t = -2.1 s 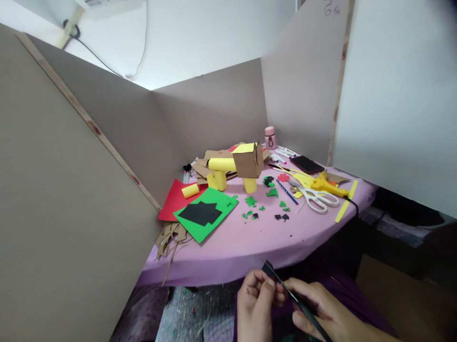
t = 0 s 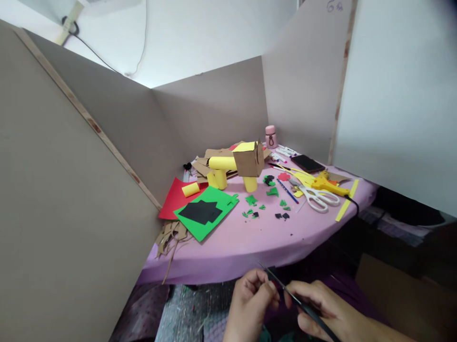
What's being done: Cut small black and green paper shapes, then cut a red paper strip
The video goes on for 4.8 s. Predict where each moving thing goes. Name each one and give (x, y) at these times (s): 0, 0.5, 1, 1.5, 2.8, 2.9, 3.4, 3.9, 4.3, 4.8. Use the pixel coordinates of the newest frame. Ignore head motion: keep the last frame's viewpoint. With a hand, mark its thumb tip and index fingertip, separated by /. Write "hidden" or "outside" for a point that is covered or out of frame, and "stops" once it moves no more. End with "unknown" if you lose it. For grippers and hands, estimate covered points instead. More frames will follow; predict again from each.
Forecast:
small black paper shape: (272, 278) (273, 271) (271, 277) (275, 273) (276, 270) (276, 269) (277, 274) stops
left hand: (277, 281)/(271, 292) (273, 272)/(273, 285) (277, 279)/(271, 290) (274, 272)/(273, 281) (274, 271)/(272, 281) (274, 271)/(274, 278) (275, 273)/(274, 285) (274, 272)/(270, 285) (269, 269)/(271, 281) (271, 270)/(272, 280)
right hand: (298, 321)/(288, 318) (290, 318)/(275, 306) (296, 322)/(291, 314) (294, 316)/(273, 292) unknown

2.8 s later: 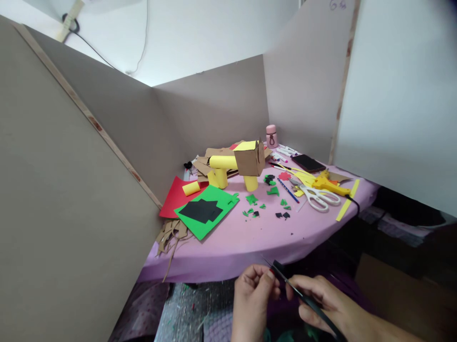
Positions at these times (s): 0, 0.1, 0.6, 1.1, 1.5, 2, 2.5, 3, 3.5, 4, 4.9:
black-handled scissors: (298, 291) (298, 291) (297, 295) (298, 296) (296, 295) (298, 291) (300, 287) (295, 241) (299, 234) (322, 224) (316, 248)
small black paper shape: (276, 269) (277, 267) (277, 273) (276, 273) (275, 273) (275, 272) (273, 264) (275, 225) (275, 221) (302, 231) (298, 267)
left hand: (275, 269)/(273, 279) (275, 269)/(274, 276) (275, 272)/(274, 283) (275, 271)/(271, 284) (270, 267)/(271, 279) (272, 269)/(272, 278) (271, 260)/(270, 268) (276, 224)/(272, 227) (277, 221)/(273, 224) (305, 232)/(298, 241) (306, 271)/(294, 275)

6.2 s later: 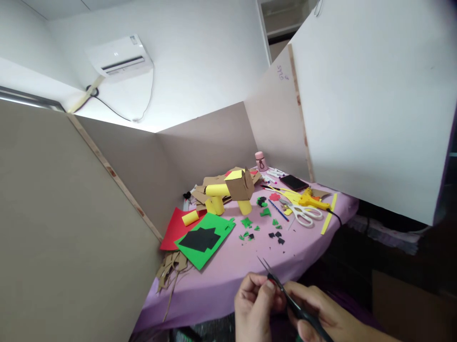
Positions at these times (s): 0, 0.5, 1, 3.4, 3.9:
black-handled scissors: (288, 297) (292, 293) (297, 304) (295, 309) (299, 310)
small black paper shape: (271, 278) (261, 275) (264, 280) (267, 292) (267, 292)
left hand: (274, 278)/(269, 290) (265, 275)/(261, 284) (268, 278)/(263, 289) (273, 291)/(268, 296) (272, 292)/(269, 296)
right hand: (297, 333)/(272, 309) (289, 318)/(276, 294) (293, 324)/(275, 294) outside/(286, 324) outside/(289, 328)

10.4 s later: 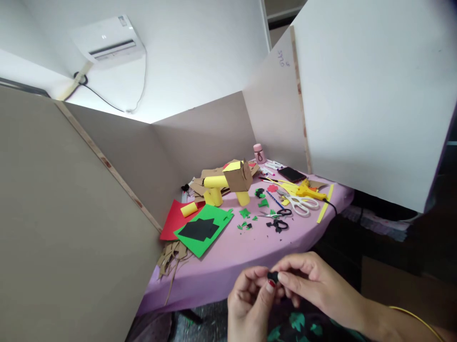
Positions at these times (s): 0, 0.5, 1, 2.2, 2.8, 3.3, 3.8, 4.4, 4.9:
small black paper shape: (273, 277) (281, 266) (275, 277) (280, 284) (276, 281) (275, 283) (276, 280) (277, 288) (275, 284)
right hand: (274, 278)/(270, 287) (282, 263)/(287, 275) (280, 278)/(286, 290) (281, 280)/(284, 289) (278, 274)/(283, 284) (279, 277)/(280, 284) (277, 282)/(284, 292) (279, 289)/(289, 297) (276, 277)/(286, 285)

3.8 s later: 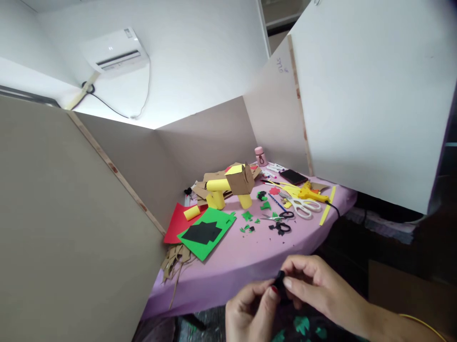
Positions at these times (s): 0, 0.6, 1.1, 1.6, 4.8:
small black paper shape: (279, 282) (281, 291) (278, 286) (262, 184) (263, 195)
right hand: (280, 284)/(287, 294) (282, 290)/(292, 299) (279, 279)/(289, 288) (260, 187)/(262, 186) unknown

